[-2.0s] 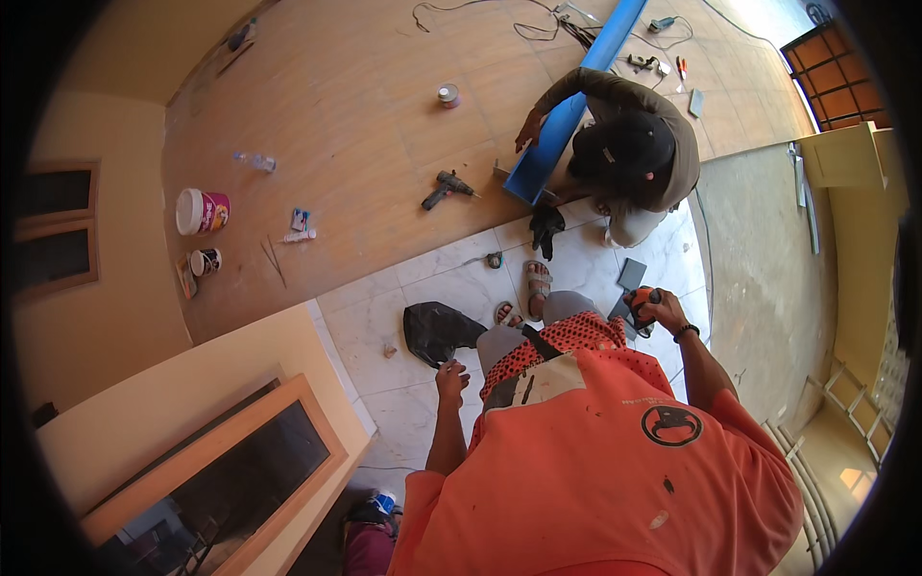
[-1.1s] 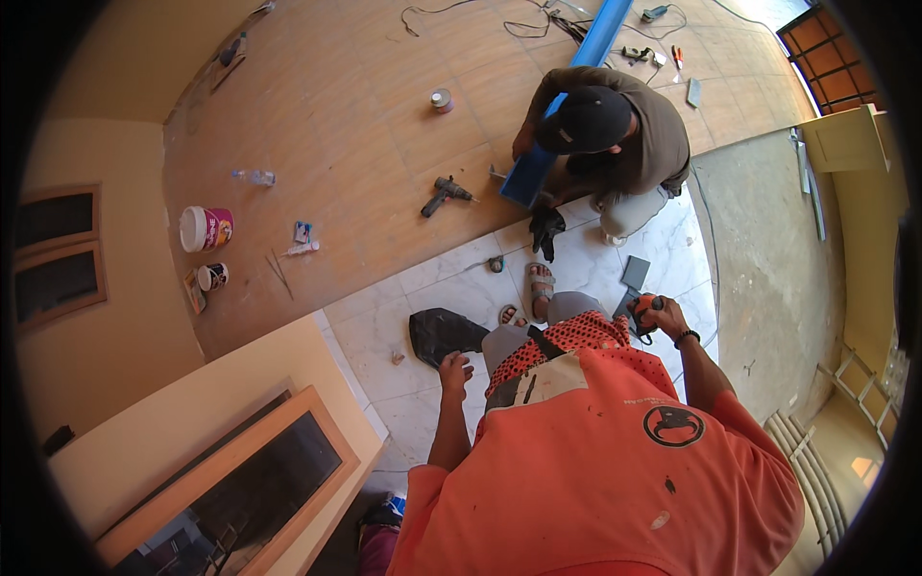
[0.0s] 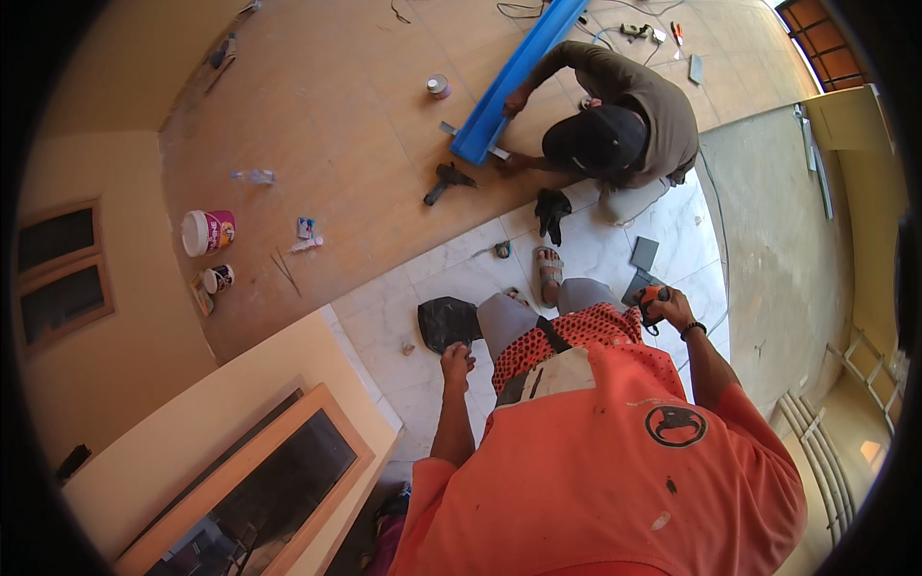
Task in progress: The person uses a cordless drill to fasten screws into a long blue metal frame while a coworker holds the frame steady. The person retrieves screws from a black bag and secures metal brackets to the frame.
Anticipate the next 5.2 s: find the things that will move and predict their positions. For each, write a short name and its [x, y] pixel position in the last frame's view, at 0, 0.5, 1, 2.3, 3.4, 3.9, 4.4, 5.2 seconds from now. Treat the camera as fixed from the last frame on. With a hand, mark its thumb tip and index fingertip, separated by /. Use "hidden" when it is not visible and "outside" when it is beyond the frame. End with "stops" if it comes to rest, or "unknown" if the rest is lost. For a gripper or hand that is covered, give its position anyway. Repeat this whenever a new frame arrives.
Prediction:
cordless drill: [448, 176] [448, 176] [448, 176] [512, 198] [603, 239] [598, 229] [596, 237] [587, 230]
orange tape measure: [651, 300] [646, 313] [590, 258] hidden [578, 250] stops
left hand: [463, 347]/[461, 343] [450, 316]/[446, 308] [460, 228]/[458, 222] [515, 186]/[512, 176] [543, 217]/[541, 215] [560, 193]/[553, 197] [562, 209]/[562, 208] [548, 221]/[546, 220]
right hand: [653, 307]/[654, 298] [649, 327]/[651, 315] [595, 268]/[598, 259] [558, 235]/[561, 218] [611, 254]/[602, 244] [602, 242]/[591, 234] [604, 250]/[594, 243] [591, 244]/[585, 236]

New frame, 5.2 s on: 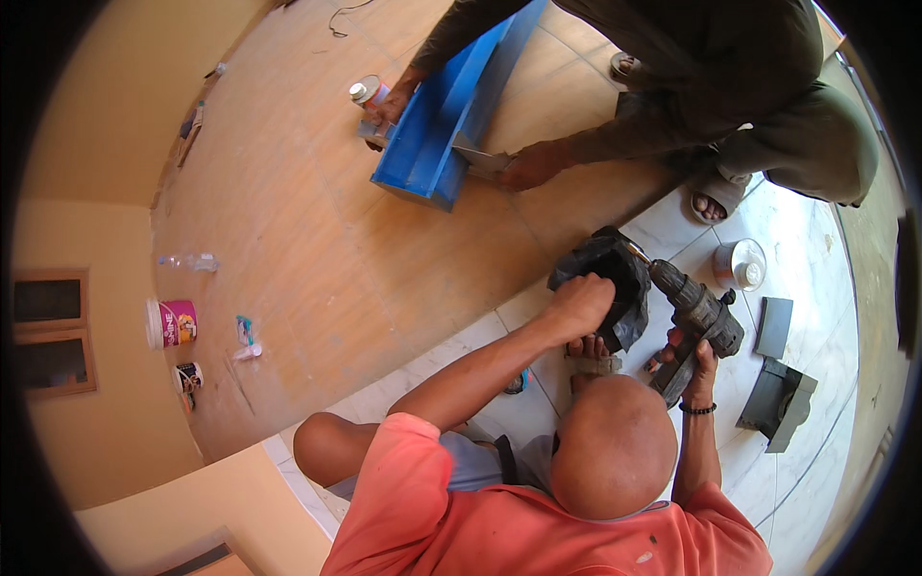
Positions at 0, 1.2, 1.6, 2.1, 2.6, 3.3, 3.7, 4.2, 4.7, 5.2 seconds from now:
cordless drill: [702, 317] [656, 282] [639, 223] [579, 219] [441, 244] [703, 427] [763, 378] [730, 380] [730, 379] [725, 372]
black plastic bag of screws: [646, 134] [646, 134] [646, 134] [646, 134] [646, 134] [646, 134] [646, 134] [589, 124] [597, 143] [608, 146]
left hand: [598, 303]/[595, 300] [636, 256]/[629, 265] [406, 308]/[404, 289] [429, 424]/[431, 411] [399, 494]/[396, 494] [342, 417]/[353, 391] [592, 171]/[593, 167] [592, 166]/[592, 158] [590, 155]/[592, 142] [607, 150]/[608, 139]
right hand: [704, 343]/[682, 322] [643, 322]/[639, 291] [650, 268]/[635, 235] [553, 246]/[545, 217] [460, 280]/[439, 239] [679, 500]/[699, 403] [739, 410]/[764, 359] [716, 403]/[714, 382] [718, 397]/[713, 379] [718, 394]/[711, 379]

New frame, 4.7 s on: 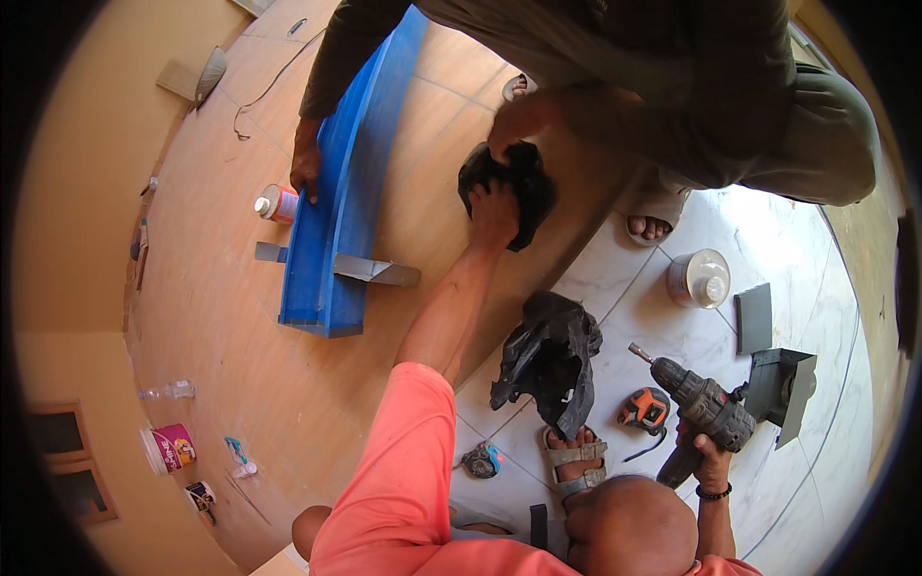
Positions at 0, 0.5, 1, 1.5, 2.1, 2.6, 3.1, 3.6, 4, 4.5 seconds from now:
cordless drill: [710, 412] [703, 407] [704, 407] [686, 374] [591, 346] [568, 352] [464, 273] [442, 272] stops
left hand: [503, 208]/[502, 193] [523, 193]/[521, 180] [503, 184]/[501, 180] [509, 172]/[502, 168] [400, 292]/[414, 285] [405, 309]/[421, 303] [331, 264]/[333, 270] [333, 262]/[334, 273] [331, 265]/[335, 280] [331, 266]/[335, 288]
right hand: [698, 440]/[693, 414] [697, 438]/[690, 413] [696, 435]/[691, 411] [678, 412]/[668, 376] [574, 397]/[575, 343] [558, 400]/[546, 355] [455, 299]/[451, 285] [433, 301]/[428, 263] [431, 300]/[432, 272] [430, 300]/[437, 274]

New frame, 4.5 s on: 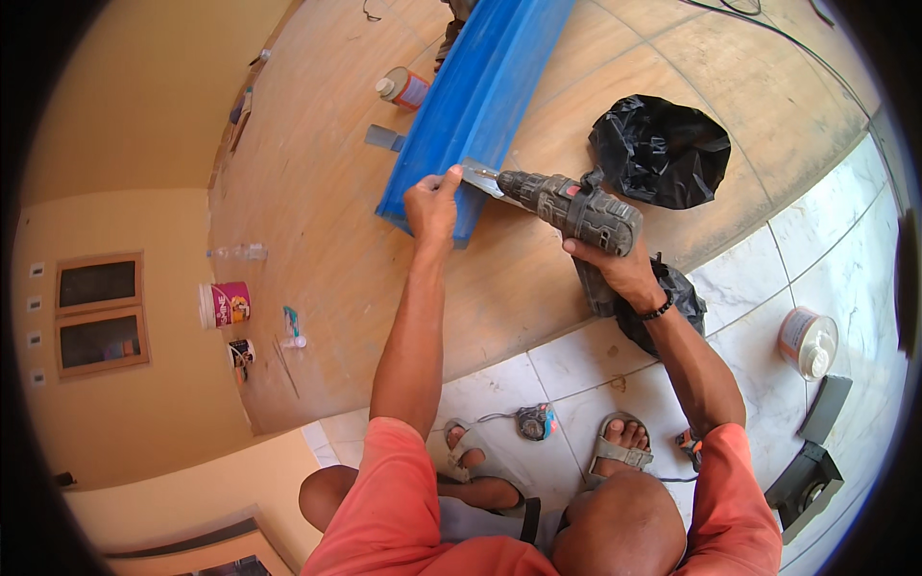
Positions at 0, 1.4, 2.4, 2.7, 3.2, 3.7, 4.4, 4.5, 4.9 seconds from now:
cordless drill: [586, 216] [580, 222] [582, 221] [581, 224] [582, 224] [575, 214] [572, 188] [604, 172] [792, 283]
left hand: [457, 167]/[455, 192] [453, 175]/[450, 191] [455, 175]/[451, 193] [454, 176]/[451, 195] [453, 174]/[451, 197] [454, 176]/[451, 197] [456, 182]/[452, 194] [451, 179]/[449, 182] [451, 171]/[459, 163]
right hand: [564, 243]/[580, 217] [566, 250]/[585, 213] [562, 248]/[580, 211] [563, 250]/[580, 210] [567, 249]/[584, 207] [570, 232]/[575, 194] [574, 215]/[577, 177] [604, 208]/[602, 162] [775, 321]/[772, 261]

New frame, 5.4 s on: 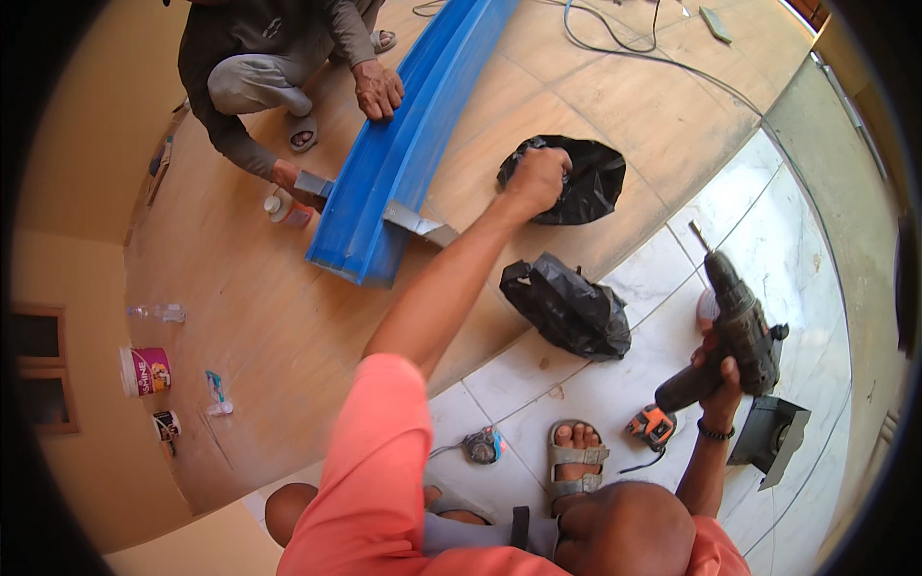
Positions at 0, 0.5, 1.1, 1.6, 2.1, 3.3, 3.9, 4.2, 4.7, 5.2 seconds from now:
cordless drill: [739, 331] [733, 345] [724, 339] [709, 336] [700, 329] [692, 330] [594, 334] [583, 354] [586, 352] [557, 316]
black plastic bag of screws: [568, 180] [538, 156] [541, 171] [526, 171] [527, 173] [537, 201] stops
small metal screw: hidden hidden hidden hidden hidden hidden [448, 269] [421, 307] [430, 319] [399, 256]
left hand: [558, 171]/[565, 166] [558, 182]/[562, 162] [568, 179]/[554, 173] [536, 183]/[535, 157] [510, 193]/[508, 190] [540, 204]/[540, 200] [442, 273]/[442, 268] [416, 310]/[417, 303] [429, 322]/[429, 318] [365, 253]/[353, 230]
right hand: [727, 363]/[720, 327] [724, 373]/[715, 342] [716, 366]/[705, 340] [699, 358]/[687, 333] [693, 343]/[681, 328] [683, 350]/[673, 327] [598, 392]/[570, 349] [581, 409]/[553, 359] [590, 402]/[554, 360] [561, 366]/[523, 337]

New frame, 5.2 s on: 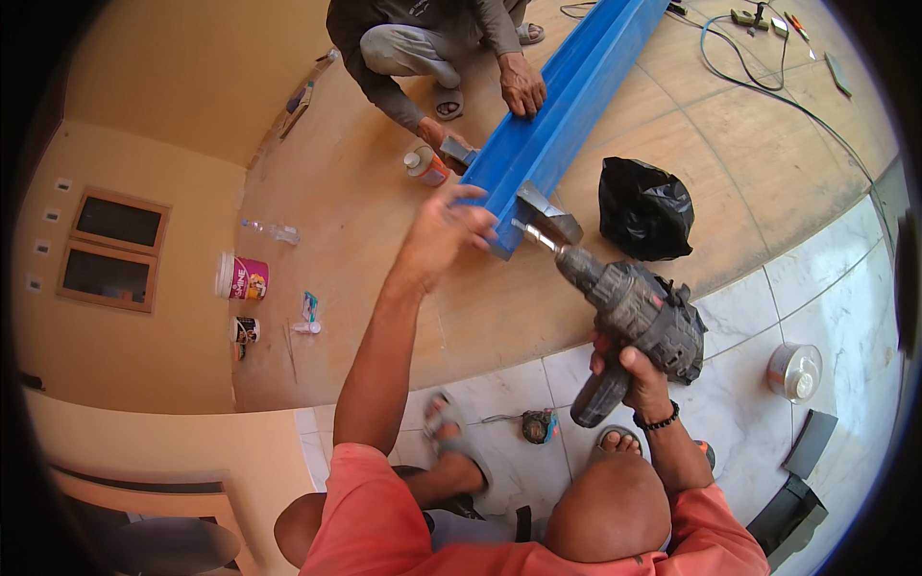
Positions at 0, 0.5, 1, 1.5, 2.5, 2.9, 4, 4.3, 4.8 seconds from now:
cordless drill: [637, 312] [567, 219] [529, 214] [528, 197] [522, 188] [523, 187] stops
small metal screw: [517, 223] [498, 154] [484, 160] stops
left hand: [489, 214]/[482, 194] [473, 187]/[454, 156] [470, 177]/[463, 159] [471, 177]/[463, 158] [473, 178]/[464, 159] [473, 178]/[465, 159] [473, 172]/[464, 160] stops
right hand: [627, 356]/[604, 325] [545, 224]/[545, 224] [504, 220]/[514, 212] [502, 198]/[510, 193] [514, 168]/[506, 182] [512, 169]/[503, 186] [508, 173]/[506, 187] stops

